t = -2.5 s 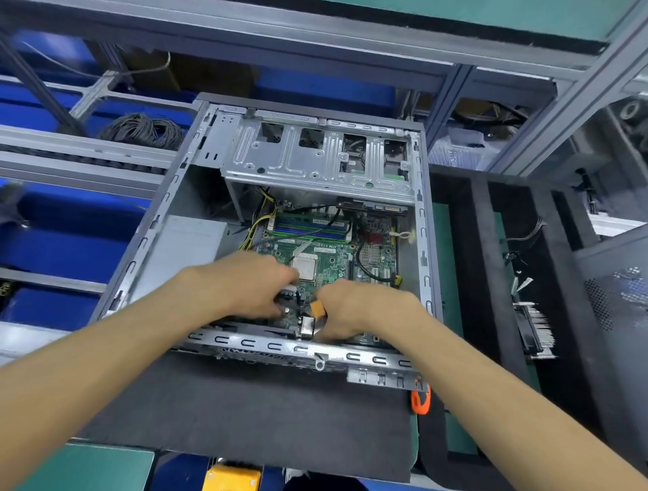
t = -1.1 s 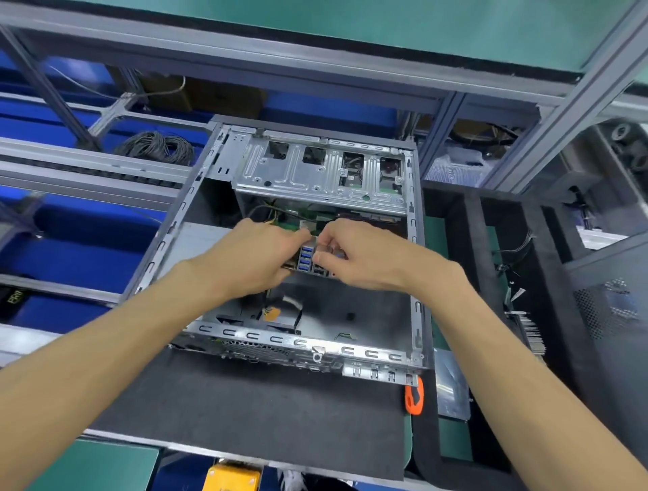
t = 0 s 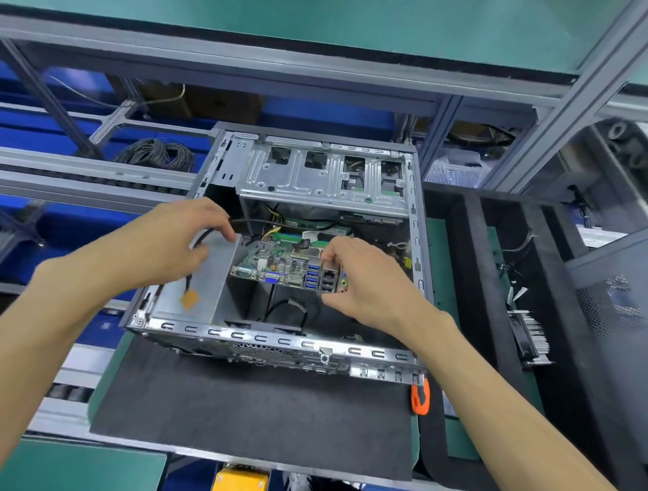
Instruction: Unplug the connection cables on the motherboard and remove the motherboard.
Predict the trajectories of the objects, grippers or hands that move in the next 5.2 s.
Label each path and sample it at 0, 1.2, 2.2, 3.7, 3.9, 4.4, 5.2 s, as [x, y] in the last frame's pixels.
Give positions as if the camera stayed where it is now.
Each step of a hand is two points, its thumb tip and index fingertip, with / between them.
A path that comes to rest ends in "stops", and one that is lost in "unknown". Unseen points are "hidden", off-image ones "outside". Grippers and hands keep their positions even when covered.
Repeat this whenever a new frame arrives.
green motherboard: [309, 259] [334, 265] [337, 259] [331, 249] [333, 248] [333, 245] [314, 224]
black cable with orange connector: [200, 240] [239, 232] stops
left hand: [213, 250]/[242, 241] [309, 290]/[333, 262] [306, 275]/[336, 247] [313, 265]/[332, 243] [314, 264]/[332, 245] [312, 259]/[333, 237] [308, 235]/[316, 208]
right hand: [322, 292]/[323, 263] [391, 272]/[378, 252] [371, 246]/[379, 250] [340, 255]/[348, 244] [338, 273]/[356, 255] [353, 276]/[357, 250] [343, 243]/[351, 235]

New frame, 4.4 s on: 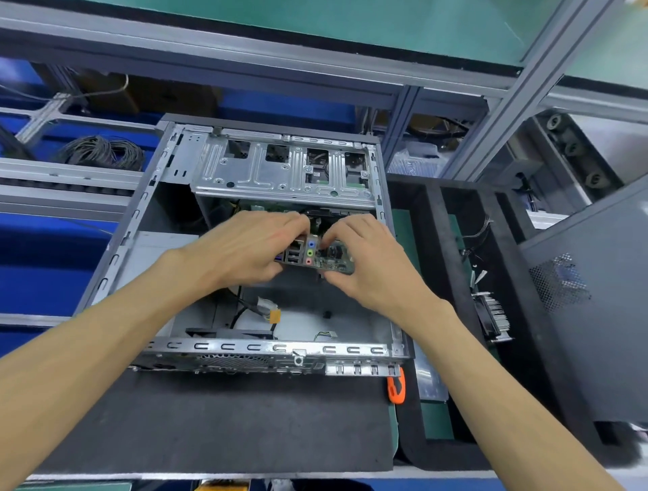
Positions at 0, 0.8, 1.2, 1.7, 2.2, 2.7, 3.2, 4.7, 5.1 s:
green motherboard: [301, 241] [278, 219] [287, 251] [274, 262] [261, 267] [252, 263] [247, 254] [240, 267] [246, 259]
black cable with white connector: hidden hidden [329, 230] [329, 230] [301, 224] [308, 154] [346, 160] hidden hidden
black cable with yellow connector: hidden hidden [362, 245] [359, 259] [346, 256] [346, 256] [346, 256] [370, 224] hidden
left hand: [279, 257]/[301, 232] [273, 232]/[280, 202] [235, 273]/[272, 237] [224, 281]/[252, 242] [206, 285]/[238, 255] [195, 280]/[229, 254] [198, 277]/[219, 242] [180, 282]/[207, 234] [178, 273]/[210, 228]
right hand: [323, 272]/[325, 244] [310, 238]/[319, 229] [376, 230]/[384, 270] [353, 238]/[360, 254] [295, 225]/[298, 221] [316, 157]/[318, 166] [327, 183]/[339, 201] [359, 193]/[376, 234] [368, 182]/[366, 220]

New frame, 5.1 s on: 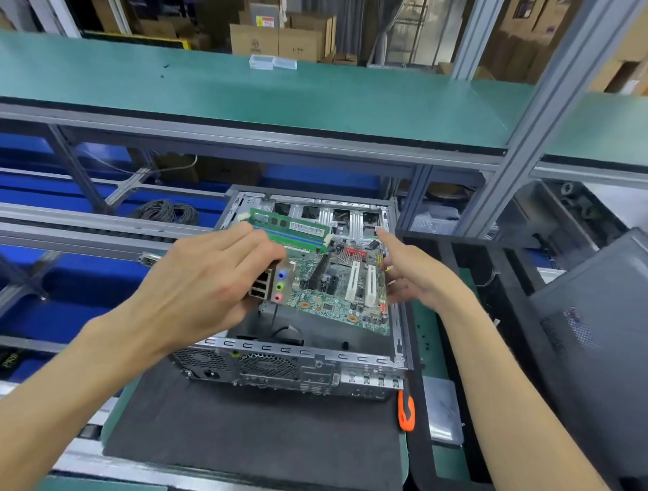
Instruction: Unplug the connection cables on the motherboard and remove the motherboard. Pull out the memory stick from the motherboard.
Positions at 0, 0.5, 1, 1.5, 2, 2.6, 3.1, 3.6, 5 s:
green motherboard: [289, 271] [329, 269] [462, 262] [528, 284] [500, 320] [491, 335] [519, 323] [490, 336] [490, 336]
open computer case: [294, 294] [294, 294] [294, 294] [294, 294] [294, 294] [294, 294] [294, 294] [294, 294] [336, 259]
left hand: [246, 281]/[269, 252] [311, 307]/[328, 277] [376, 202]/[368, 199] [448, 253]/[447, 259] [443, 297]/[444, 306] [441, 313]/[424, 317] [462, 274]/[433, 262] [269, 222]/[259, 214] [234, 260]/[232, 284]
right hand: [374, 231]/[375, 261] [410, 239]/[408, 251] [545, 225]/[533, 228] [579, 255]/[570, 261] [534, 302]/[531, 306] [532, 317]/[540, 321] [508, 266]/[527, 250] [369, 262]/[399, 247] [394, 171]/[401, 163]

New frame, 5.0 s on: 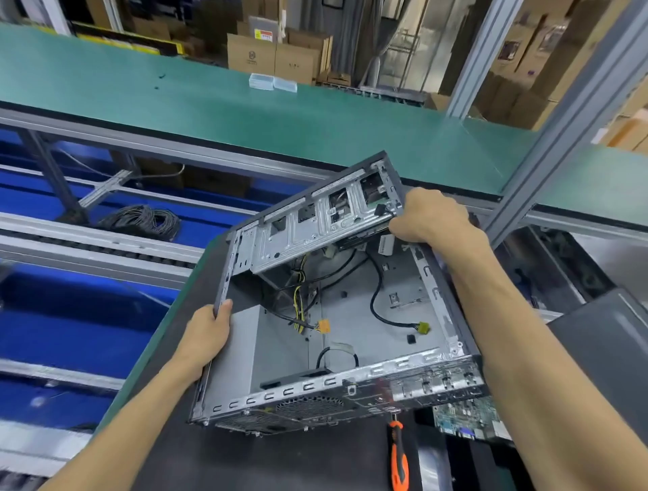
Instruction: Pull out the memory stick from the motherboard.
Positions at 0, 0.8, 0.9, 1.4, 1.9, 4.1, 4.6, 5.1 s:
open computer case: [334, 304] [333, 294] [334, 294] [305, 287] [318, 281] [314, 256] [323, 229] [321, 223]
left hand: [225, 298]/[221, 325] [385, 203]/[413, 230] [374, 199]/[399, 222] [334, 226]/[329, 227] [314, 222]/[311, 214] [189, 208]/[196, 218] [206, 225]/[198, 218] [213, 226]/[201, 219]
right hand: [402, 222]/[409, 215] [357, 179]/[380, 191] [355, 160]/[378, 187] [374, 233]/[351, 243] [360, 193]/[344, 207] unknown

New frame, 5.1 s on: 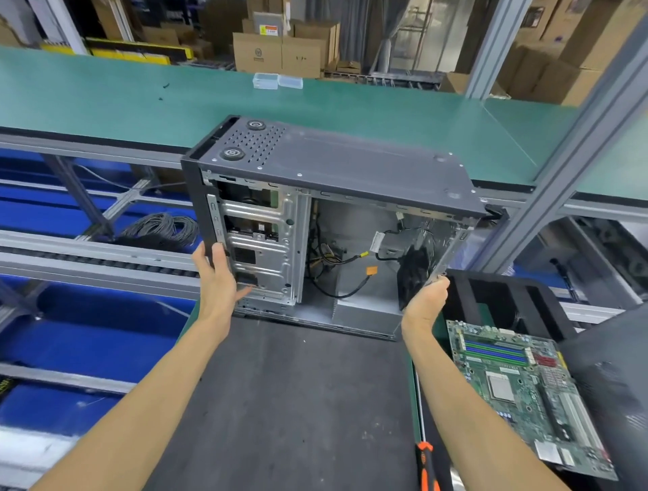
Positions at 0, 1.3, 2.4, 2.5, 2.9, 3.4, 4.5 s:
green motherboard: [523, 393] [518, 394] [477, 390] [472, 400] [460, 401] [466, 460] [312, 433]
left hand: [218, 244]/[206, 236] [470, 390]/[446, 362] [425, 384]/[412, 358] [407, 386]/[409, 370] [402, 401]/[375, 372] [410, 405]/[395, 389] [254, 389]/[247, 389]
right hand: [432, 278]/[420, 281] [562, 401]/[593, 407] [521, 391]/[552, 396] [510, 401]/[542, 410] [496, 393]/[535, 390] [521, 475]/[544, 450] [354, 411]/[378, 403]

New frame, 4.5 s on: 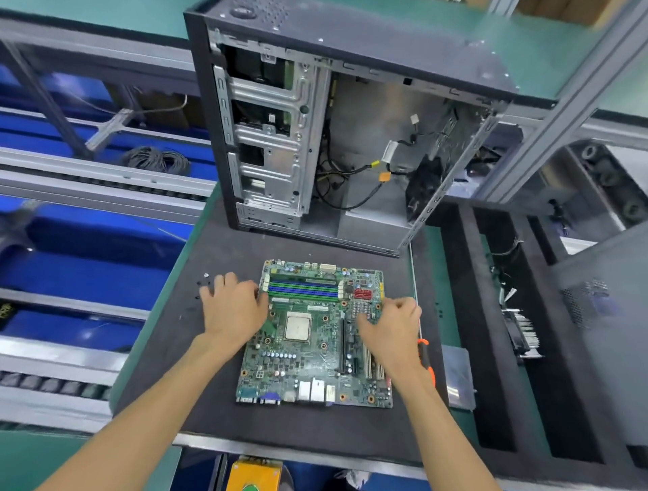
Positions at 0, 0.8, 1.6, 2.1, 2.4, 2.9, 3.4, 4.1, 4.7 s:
left hand: [263, 292]/[255, 293] [265, 274]/[267, 273] [261, 270]/[262, 274] [260, 276]/[259, 280] stops
right hand: [359, 312]/[380, 308] [344, 280]/[374, 269] [345, 279]/[373, 269] [345, 278]/[374, 268] [344, 276]/[374, 267] [343, 278]/[380, 261] [338, 273]/[376, 266] [342, 277]/[374, 257] [344, 279]/[372, 260]

